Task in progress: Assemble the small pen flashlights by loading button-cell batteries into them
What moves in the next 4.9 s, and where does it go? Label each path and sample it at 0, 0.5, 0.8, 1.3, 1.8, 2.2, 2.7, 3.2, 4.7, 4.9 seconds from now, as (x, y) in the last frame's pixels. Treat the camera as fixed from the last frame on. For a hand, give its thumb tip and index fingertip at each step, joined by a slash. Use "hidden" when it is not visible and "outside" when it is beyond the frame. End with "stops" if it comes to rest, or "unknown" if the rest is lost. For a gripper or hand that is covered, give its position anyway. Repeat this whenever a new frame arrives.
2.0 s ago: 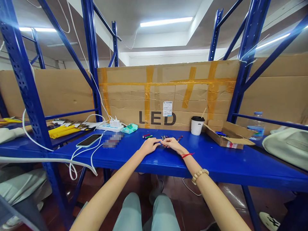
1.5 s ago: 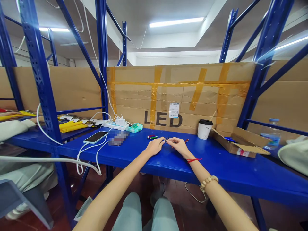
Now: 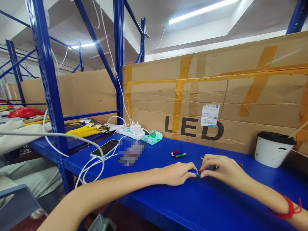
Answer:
blue pen flashlight: (193, 172) (196, 172) (197, 174) (198, 175) (196, 169) (200, 164) (192, 158) (193, 159) (198, 160) (197, 157)
left hand: (196, 176)/(198, 175) (197, 175)/(197, 171) (197, 177)/(197, 174) (198, 177)/(197, 178) (199, 172)/(201, 173) (203, 166)/(205, 170) (198, 159)/(197, 159) (201, 161)/(198, 160) (202, 161)/(203, 161) (199, 158)/(200, 157)
right hand: (198, 173)/(201, 174) (205, 168)/(205, 176) (214, 172)/(203, 176) (206, 173)/(210, 187) (201, 169)/(202, 182) (207, 160)/(210, 172) (207, 171)/(209, 175) (215, 185)/(208, 177) (204, 163)/(202, 163) (204, 165)/(205, 163)

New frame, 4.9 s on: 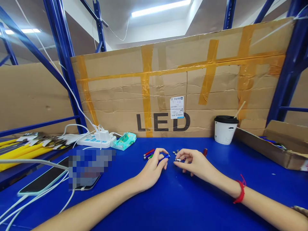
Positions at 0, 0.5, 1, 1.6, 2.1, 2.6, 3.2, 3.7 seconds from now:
blue pen flashlight: (166, 157) (162, 154) (161, 154) (167, 161) (171, 169) (175, 177) (173, 173) (171, 168)
left hand: (167, 157)/(169, 156) (165, 154)/(169, 155) (166, 154)/(169, 153) (171, 162)/(174, 161) (173, 170)/(178, 171) (174, 178)/(178, 181) (172, 175)/(176, 178) (171, 168)/(177, 170)
right hand: (173, 163)/(175, 160) (175, 156)/(173, 156) (176, 155)/(175, 155) (176, 155)/(174, 155) (177, 168)/(177, 169) (179, 177)/(182, 187) (174, 174)/(181, 186) (174, 167)/(177, 179)

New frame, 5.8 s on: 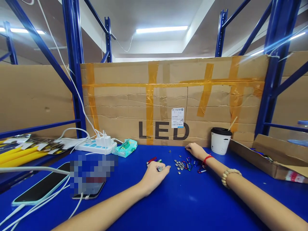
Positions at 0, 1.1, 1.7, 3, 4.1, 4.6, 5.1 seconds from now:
blue pen flashlight: (159, 169) (155, 162) (161, 168) (164, 175) (158, 163) stops
left hand: (170, 166)/(158, 172) (167, 160)/(157, 168) (173, 165)/(159, 172) (169, 179)/(169, 184) (169, 158)/(161, 171) stops
right hand: (187, 147)/(186, 151) (185, 157)/(180, 154) (184, 162)/(184, 163) (175, 180)/(171, 178) (176, 185)/(165, 175) (178, 185)/(166, 176) (177, 178)/(164, 170)

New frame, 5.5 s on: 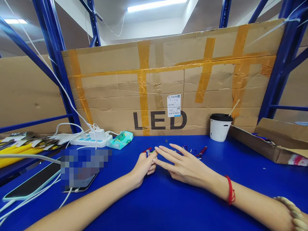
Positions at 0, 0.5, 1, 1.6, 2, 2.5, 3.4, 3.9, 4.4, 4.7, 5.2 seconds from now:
blue pen flashlight: (148, 153) (149, 154) (150, 155) (149, 154) (151, 160) (152, 164) (157, 169) (151, 159) stops
left hand: (161, 147)/(153, 159) (162, 148)/(153, 160) (163, 150)/(154, 164) (161, 148)/(153, 163) (168, 157)/(151, 172) (162, 156)/(151, 168) (161, 163)/(157, 176) (160, 147)/(150, 164) (167, 152)/(152, 165) (167, 155)/(152, 163) (165, 154)/(151, 164)
right hand: (171, 167)/(154, 160) (170, 166)/(154, 159) (176, 155)/(159, 143) (172, 157)/(157, 149) (171, 166)/(156, 172) (174, 159)/(159, 160) (177, 159)/(160, 164) (171, 160)/(167, 157) (172, 161)/(173, 162) (169, 154)/(173, 161) (166, 182)/(162, 190)

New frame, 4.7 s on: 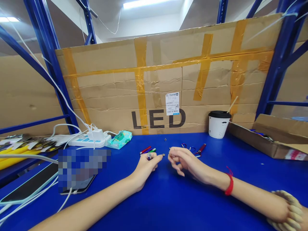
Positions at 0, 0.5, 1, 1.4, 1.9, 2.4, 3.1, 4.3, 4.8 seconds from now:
blue pen flashlight: (149, 157) (149, 157) (149, 157) (149, 157) (149, 157) (150, 157) (151, 157) (150, 156) (159, 165)
left hand: (166, 153)/(151, 162) (164, 153)/(151, 163) (164, 154)/(152, 162) (164, 154)/(152, 162) (163, 154)/(152, 162) (165, 154)/(152, 162) (167, 155)/(153, 162) (165, 151)/(152, 160) (167, 165)/(160, 172)
right hand: (169, 152)/(172, 160) (166, 181)/(162, 189) (167, 181)/(163, 187) (169, 168)/(170, 174) (166, 158)/(165, 159) (168, 165)/(159, 155) (172, 163)/(163, 153) (171, 162)/(164, 154) (166, 158)/(161, 152)

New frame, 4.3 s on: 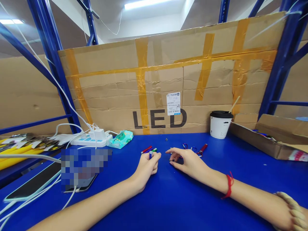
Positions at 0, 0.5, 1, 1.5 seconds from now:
blue pen flashlight: (151, 155) (160, 164) (161, 167) (157, 163)
left hand: (166, 151)/(153, 160) (168, 165)/(161, 171) (166, 169)/(164, 174) (168, 162)/(159, 168)
right hand: (172, 162)/(165, 154) (167, 158)/(162, 151) (164, 164)/(161, 155) (170, 156)/(164, 154)

